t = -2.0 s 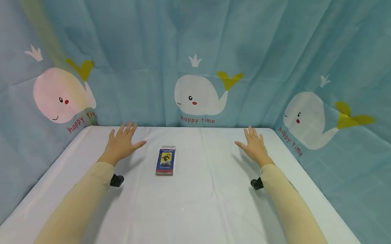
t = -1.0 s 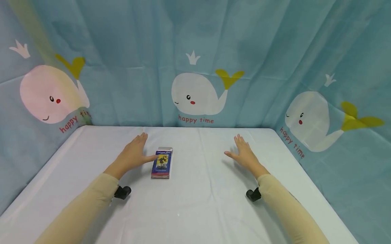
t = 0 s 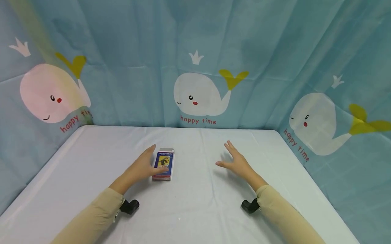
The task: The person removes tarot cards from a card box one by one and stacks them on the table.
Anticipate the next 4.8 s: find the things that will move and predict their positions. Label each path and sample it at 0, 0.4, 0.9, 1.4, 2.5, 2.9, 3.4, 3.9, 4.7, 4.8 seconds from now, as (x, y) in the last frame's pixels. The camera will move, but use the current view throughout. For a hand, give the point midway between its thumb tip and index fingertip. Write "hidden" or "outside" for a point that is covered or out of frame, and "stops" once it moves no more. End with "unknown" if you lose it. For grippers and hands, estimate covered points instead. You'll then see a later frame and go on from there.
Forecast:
blue tarot card box: (163, 165) (163, 165) (163, 165) (165, 164) (166, 164) (167, 163) (167, 163) (170, 160) (175, 156) (176, 156)
left hand: (156, 158) (157, 159) (158, 160) (160, 161) (161, 163) (161, 163) (162, 162) (164, 159) (171, 156) (172, 156)
right hand: (217, 153) (214, 155) (211, 156) (210, 157) (205, 158) (204, 157) (203, 157) (202, 155) stops

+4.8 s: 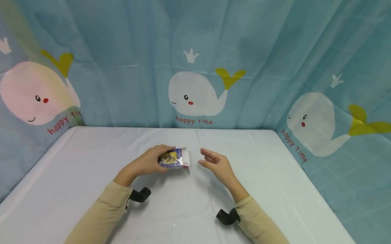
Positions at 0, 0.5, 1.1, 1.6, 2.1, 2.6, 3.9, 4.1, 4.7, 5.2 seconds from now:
blue tarot card box: (170, 159) (173, 159) (174, 159) (175, 160) (178, 161) (179, 162) (176, 159) (175, 159) (174, 160) (179, 165)
yellow and red tarot card: hidden hidden hidden hidden hidden hidden (195, 159) (195, 158) (195, 159) (199, 166)
left hand: (166, 159) (170, 159) (171, 159) (172, 160) (176, 162) (178, 163) (175, 161) (174, 160) (174, 161) (178, 166)

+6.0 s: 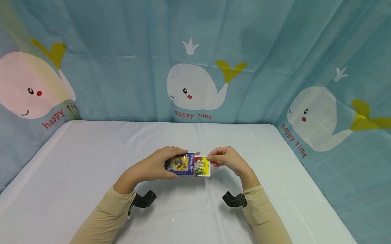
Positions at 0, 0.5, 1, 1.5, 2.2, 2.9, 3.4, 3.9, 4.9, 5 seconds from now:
blue tarot card box: (179, 164) (176, 162) (177, 164) (175, 162) (167, 155) (168, 156) (169, 157) stops
yellow and red tarot card: (200, 166) (199, 165) (200, 167) (200, 167) (205, 146) (214, 145) (213, 148) stops
left hand: (178, 165) (176, 164) (176, 165) (174, 163) (165, 156) (166, 156) stops
right hand: (205, 160) (208, 159) (209, 162) (210, 165) (216, 152) (219, 152) (217, 153) (216, 155) stops

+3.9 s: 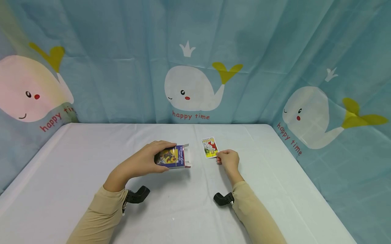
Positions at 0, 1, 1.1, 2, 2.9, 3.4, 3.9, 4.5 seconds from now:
right hand: (214, 155) (214, 156) (214, 156) (213, 157) (203, 145) (193, 146) (187, 149) (184, 153)

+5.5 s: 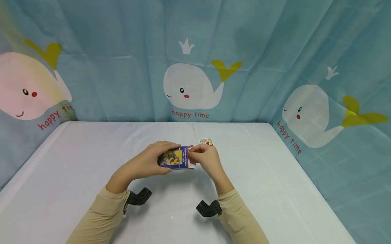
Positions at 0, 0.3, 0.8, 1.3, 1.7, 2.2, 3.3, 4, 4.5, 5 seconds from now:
blue tarot card box: (173, 158) (172, 157) (171, 157) (171, 157) (173, 160) (171, 159) (165, 154) stops
tarot card with orange wands: hidden (190, 157) (192, 157) (193, 158) (195, 161) (198, 161) (200, 153) (208, 141) (209, 143) (208, 146)
left hand: (171, 159) (171, 158) (171, 158) (171, 159) (172, 160) (170, 160) (163, 154) stops
right hand: (184, 154) (186, 153) (191, 153) (195, 153) (197, 154) (207, 155) (211, 157) (215, 150) (214, 152) (213, 153)

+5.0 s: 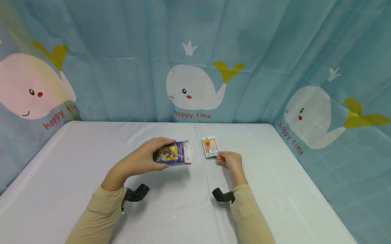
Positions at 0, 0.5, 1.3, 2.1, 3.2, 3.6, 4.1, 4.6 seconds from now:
right hand: (215, 154) (214, 155) (215, 155) (215, 156) (214, 156) (211, 155) (204, 149) (195, 149)

